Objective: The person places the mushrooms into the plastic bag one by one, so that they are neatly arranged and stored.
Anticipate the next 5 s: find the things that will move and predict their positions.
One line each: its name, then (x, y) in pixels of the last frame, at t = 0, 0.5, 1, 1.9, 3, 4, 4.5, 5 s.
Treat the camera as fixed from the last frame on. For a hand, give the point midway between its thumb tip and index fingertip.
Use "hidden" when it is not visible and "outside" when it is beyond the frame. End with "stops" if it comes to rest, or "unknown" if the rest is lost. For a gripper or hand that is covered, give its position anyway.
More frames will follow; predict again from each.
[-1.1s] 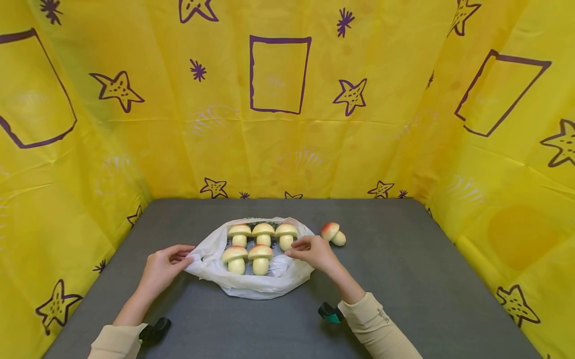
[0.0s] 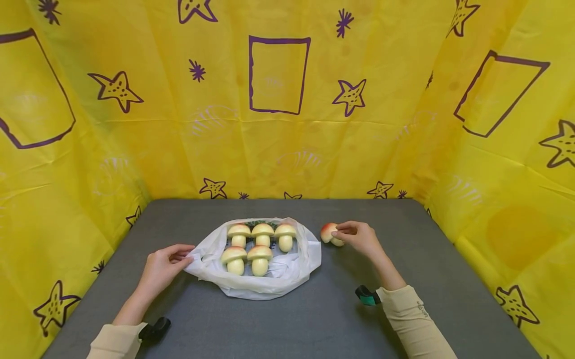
cream toy mushroom with reddish cap: (332, 233) (332, 235) (332, 234) (332, 234) (334, 238) (334, 243) (328, 244) (321, 245)
right hand: (333, 233) (341, 233) (341, 236) (333, 238) (335, 247) (333, 252) (326, 254) (319, 256)

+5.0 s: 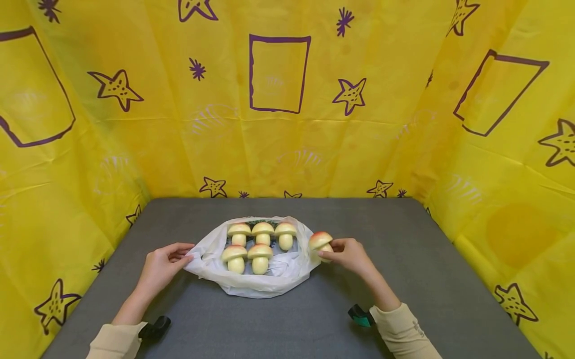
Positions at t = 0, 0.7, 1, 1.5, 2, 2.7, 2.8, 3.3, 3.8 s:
cream toy mushroom with reddish cap: (322, 243) (310, 243) (305, 243) (295, 244) (287, 246) (285, 254) stops
right hand: (320, 255) (308, 254) (301, 254) (292, 254) (284, 258) (284, 265) stops

